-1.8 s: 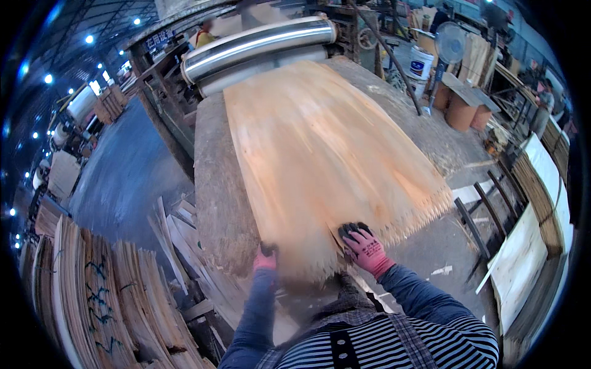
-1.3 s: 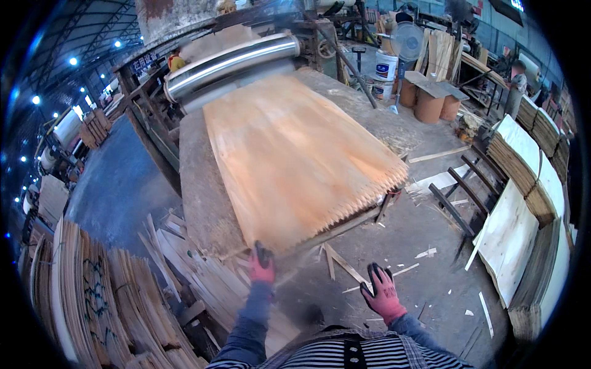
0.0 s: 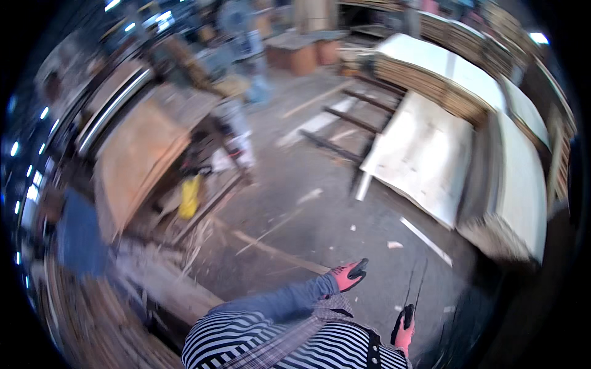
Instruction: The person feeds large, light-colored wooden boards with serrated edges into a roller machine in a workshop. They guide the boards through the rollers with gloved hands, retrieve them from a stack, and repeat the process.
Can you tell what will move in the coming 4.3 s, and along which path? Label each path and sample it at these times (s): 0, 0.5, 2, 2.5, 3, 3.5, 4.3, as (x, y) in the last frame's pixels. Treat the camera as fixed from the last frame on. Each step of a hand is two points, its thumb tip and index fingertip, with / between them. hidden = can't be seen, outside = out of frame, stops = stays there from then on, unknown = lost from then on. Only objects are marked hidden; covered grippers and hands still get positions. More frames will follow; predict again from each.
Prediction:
long dark metal lever rod: (170, 82) (170, 82) (160, 61) (150, 69) (142, 72) (137, 74) (153, 86)
left hand: (360, 276)/(359, 259) (255, 207)/(249, 201) (193, 94)/(198, 95) (207, 103)/(205, 107) (192, 104)/(192, 108) (184, 102)/(184, 106) (183, 108)/(170, 113)
right hand: (401, 316)/(411, 309) (316, 166)/(316, 153) (165, 66)/(161, 69) (150, 76)/(150, 79) (143, 81)/(143, 83) (137, 78)/(136, 81) (147, 87)/(146, 90)

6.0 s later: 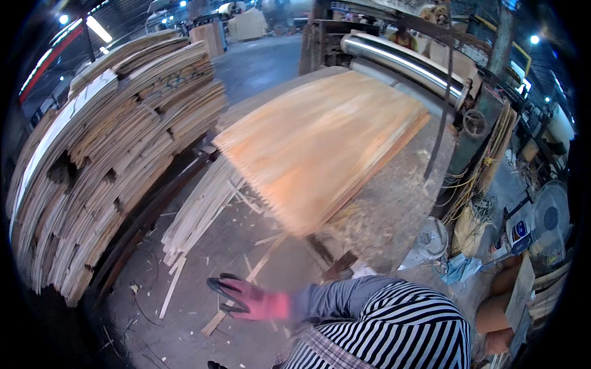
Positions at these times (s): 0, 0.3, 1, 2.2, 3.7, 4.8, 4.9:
left hand: (226, 367)/(212, 363) (159, 365)/(147, 362) unknown
right hand: (232, 311)/(219, 284) (192, 287)/(188, 266) (81, 351)/(72, 340) unknown

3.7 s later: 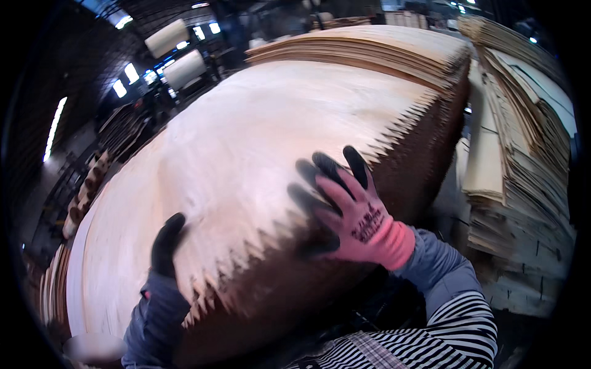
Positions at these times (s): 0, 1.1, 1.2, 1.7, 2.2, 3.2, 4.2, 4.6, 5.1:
bunch of pale serrated veneer boards: (286, 148) outside outside hidden outside hidden hidden hidden hidden

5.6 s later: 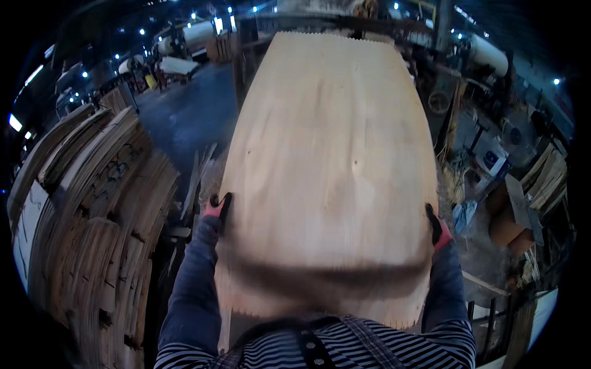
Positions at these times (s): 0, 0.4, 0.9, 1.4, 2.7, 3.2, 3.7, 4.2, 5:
bunch of pale serrated veneer boards: (331, 166) (316, 164) (283, 170) (288, 158) (291, 112) (315, 104) (320, 83) (320, 83) hidden
tan serrated veneer sheet: hidden hidden hidden hidden (267, 205) (267, 205) (291, 146) (253, 158) (319, 108)
left hand: (224, 200)/(213, 196) (233, 257)/(222, 232) (242, 251)/(236, 228) (236, 206)/(236, 195) (229, 215)/(227, 209) (220, 214)/(223, 208) (222, 200)/(229, 199) (207, 201)/(222, 191) (224, 217)/(223, 215)
right hand: (433, 207)/(429, 210) (343, 255)/(359, 229) (341, 302)/(331, 307) (309, 270)/(317, 272) (298, 189)/(301, 174) (307, 150)/(311, 140) (275, 246)/(280, 220) (299, 284)/(306, 269) (314, 151)/(316, 139)

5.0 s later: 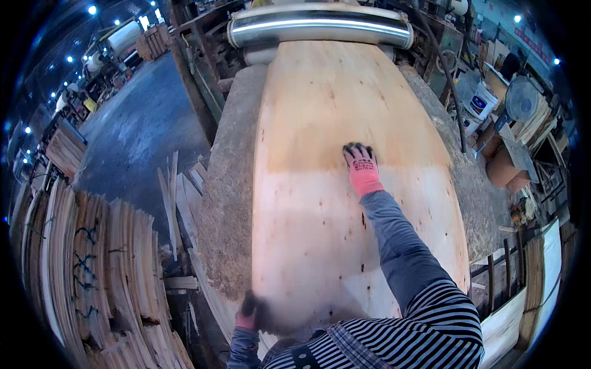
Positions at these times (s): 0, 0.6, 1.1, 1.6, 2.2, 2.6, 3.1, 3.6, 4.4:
tan serrated veneer sheet: (346, 106) (332, 67) hidden hidden hidden hidden hidden hidden hidden
pale pink speckled veneer sheet: (337, 231) (349, 201) (343, 185) (345, 103) (289, 87) (289, 87) hidden hidden hidden
yellowish serrated veneer sheet: hidden hidden (330, 303) (330, 303) (369, 210) (306, 242) (335, 105) (309, 77) hidden
tan streaked veneer sheet: hidden hidden hidden hidden (249, 254) (249, 254) (249, 254) (310, 251) (313, 190)
left hand: (260, 303)/(253, 294) (266, 293)/(261, 279) (269, 298)/(257, 286) (250, 309)/(248, 304) (309, 336)/(323, 317) (260, 321)/(264, 304) (276, 306)/(256, 284) (290, 293)/(294, 280) (282, 296)/(260, 274)
right hand: (346, 169)/(344, 151) (350, 316)/(363, 290) (339, 246)/(357, 222) (330, 144)/(346, 127) (384, 329)/(394, 309) (378, 338)/(388, 322) (344, 170)/(346, 154) (359, 335)/(360, 305) (365, 246)/(370, 223)

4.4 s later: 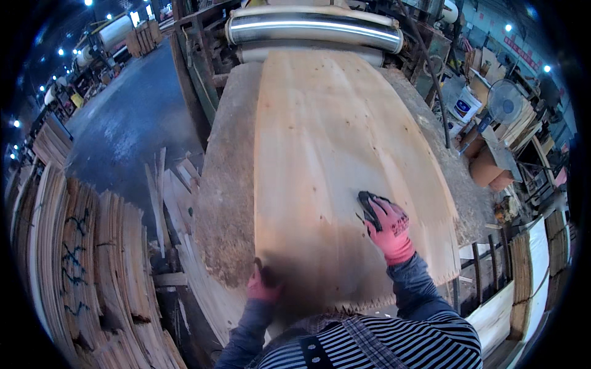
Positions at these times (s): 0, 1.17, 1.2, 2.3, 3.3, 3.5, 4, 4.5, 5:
tan streaked veneer sheet: (342, 148) (342, 69) (342, 69) hidden hidden hidden hidden hidden hidden
pale serrated veneer sheet: (337, 281) (350, 230) (344, 224) (330, 78) hidden hidden hidden hidden hidden
tan knotted veneer sheet: hidden hidden hidden (341, 193) (344, 119) (333, 104) (288, 126) (288, 126) hidden
whitish serrated veneer sheet: hidden hidden hidden hidden (334, 249) (334, 249) (334, 214) (332, 228) (333, 117)
left hand: (281, 282)/(259, 261) (255, 284)/(272, 268) (254, 285)/(263, 269) (266, 291)/(254, 263) (258, 280)/(252, 271) (252, 285)/(246, 275) (287, 268)/(290, 256) (278, 284)/(267, 265) (260, 288)/(249, 276)
right hand: (366, 223)/(371, 200) (383, 343)/(394, 329) (379, 339)/(389, 324) (320, 225)/(321, 196) (340, 202)/(340, 181) (326, 169)/(325, 151) (353, 321)/(349, 287) (390, 324)/(398, 303) (333, 188)/(335, 167)

